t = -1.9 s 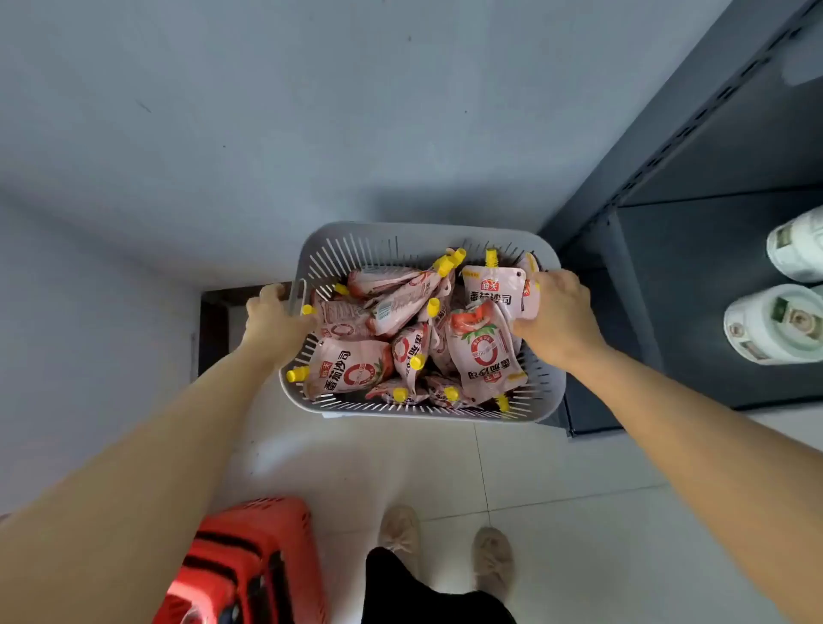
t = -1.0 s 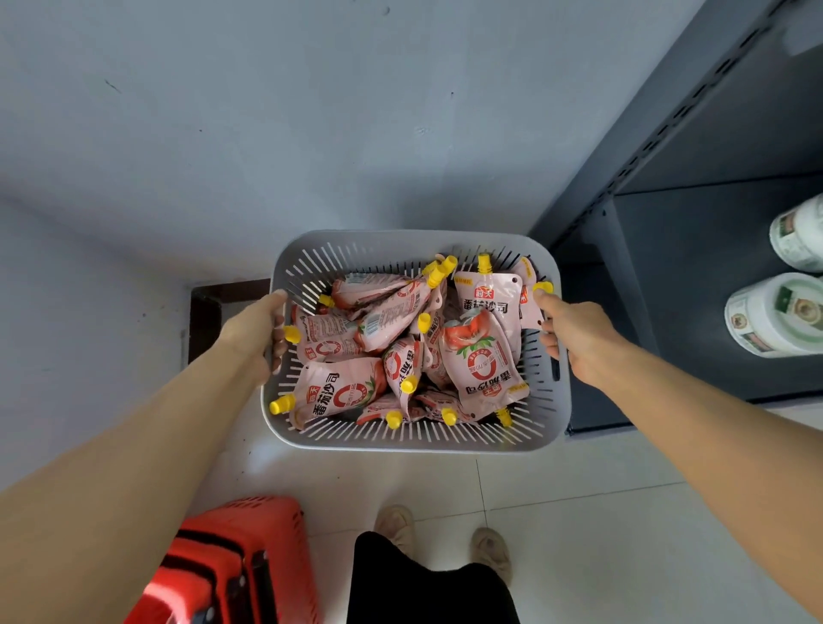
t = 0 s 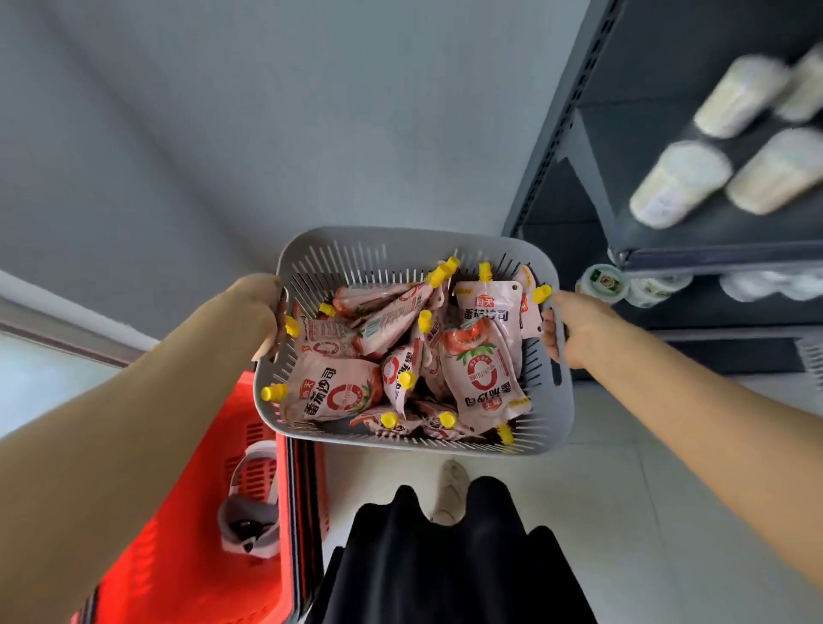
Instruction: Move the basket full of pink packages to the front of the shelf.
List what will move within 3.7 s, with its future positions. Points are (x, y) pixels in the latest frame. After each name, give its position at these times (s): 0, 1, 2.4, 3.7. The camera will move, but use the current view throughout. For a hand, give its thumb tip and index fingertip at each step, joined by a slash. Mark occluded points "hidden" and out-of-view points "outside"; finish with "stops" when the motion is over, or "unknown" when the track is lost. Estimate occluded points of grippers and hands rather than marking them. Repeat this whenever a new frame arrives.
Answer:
gray plastic basket: (415, 341) outside outside hidden
left hand: (286, 290)/(290, 302) outside outside outside
right hand: (542, 314)/(542, 312) outside unknown

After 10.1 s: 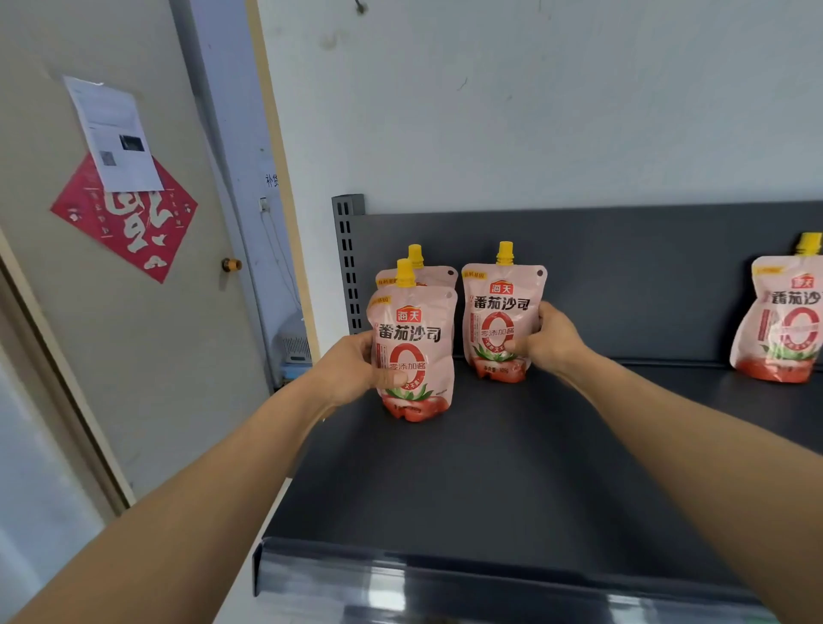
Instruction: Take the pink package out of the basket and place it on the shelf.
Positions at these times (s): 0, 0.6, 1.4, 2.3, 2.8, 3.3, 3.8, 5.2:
pink ketchup pouch: (413, 352) (416, 348) (402, 306) stops
pink ketchup pouch: (502, 322) (502, 299) stops
pink ketchup pouch: outside outside outside outside outside outside outside (594, 513)
left hand: (411, 379)/(412, 349) (410, 381)/(411, 347) outside/(605, 543) outside outside outside outside (529, 483)/(556, 453)
right hand: (503, 349)/(513, 316) (517, 362)/(543, 330) outside outside outside outside outside outside

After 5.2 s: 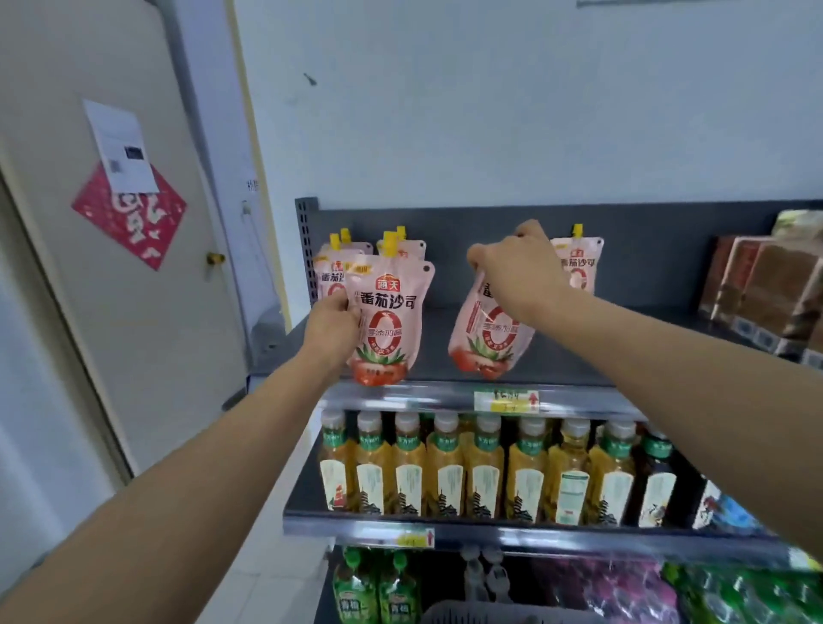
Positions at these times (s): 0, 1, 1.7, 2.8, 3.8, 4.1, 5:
pink ketchup pouch: (385, 319) (329, 307) (334, 302) (331, 303) stops
pink ketchup pouch: (492, 322) (406, 306) (405, 292) (398, 287) (400, 270) stops
left hand: (352, 299)/(370, 296) (326, 321)/(328, 303) (331, 311)/(334, 293) (324, 314)/(328, 297) (511, 557)/(508, 548) outside outside
right hand: (499, 265)/(486, 263) (403, 272)/(413, 218) (396, 296)/(408, 288) (411, 304)/(426, 295) (546, 556)/(546, 560) outside outside

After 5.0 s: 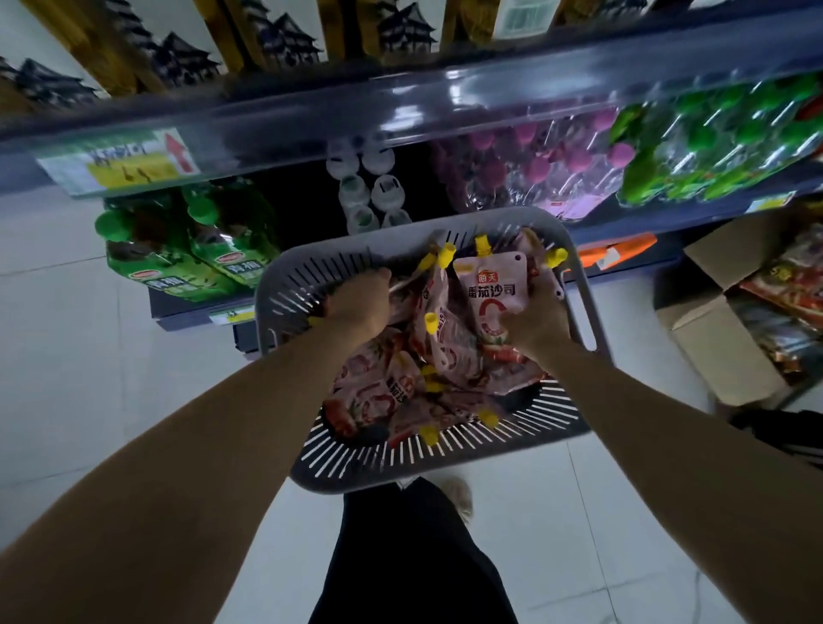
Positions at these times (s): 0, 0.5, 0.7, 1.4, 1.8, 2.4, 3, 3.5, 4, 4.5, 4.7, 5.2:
pink ketchup pouch: (401, 296) (388, 277) (391, 279) hidden hidden hidden hidden hidden hidden hidden hidden hidden
pink ketchup pouch: (495, 302) (491, 303) (507, 291) hidden hidden hidden hidden hidden hidden hidden hidden hidden
left hand: (387, 297)/(385, 278) (360, 265)/(364, 272) (371, 253)/(374, 258) unknown
right hand: (502, 312)/(533, 272) (503, 304)/(510, 319) (521, 279)/(527, 296) unknown

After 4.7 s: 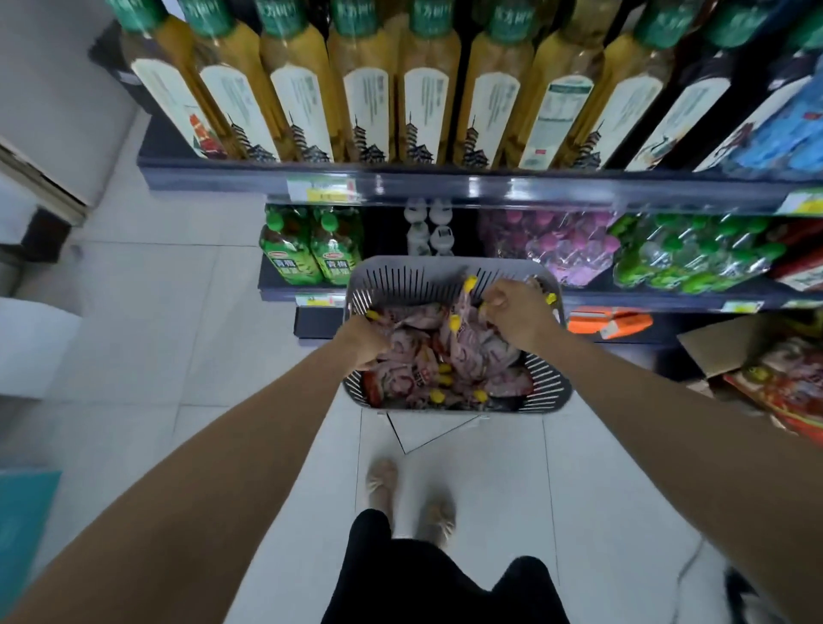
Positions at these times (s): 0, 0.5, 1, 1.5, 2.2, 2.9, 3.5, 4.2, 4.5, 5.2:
pink ketchup pouch: (399, 345) (399, 345) (395, 336) (399, 332) (415, 283) outside hidden outside outside outside
pink ketchup pouch: (465, 313) (465, 313) (460, 315) (473, 317) (498, 256) outside outside outside outside outside
left hand: (387, 344)/(380, 345) (389, 335)/(379, 334) (385, 341)/(361, 340) (394, 326)/(387, 287) (417, 270)/(408, 262) unknown
right hand: (491, 305)/(483, 302) (469, 309)/(472, 323) (458, 304)/(464, 316) (494, 311)/(496, 327) (524, 229)/(518, 241) unknown

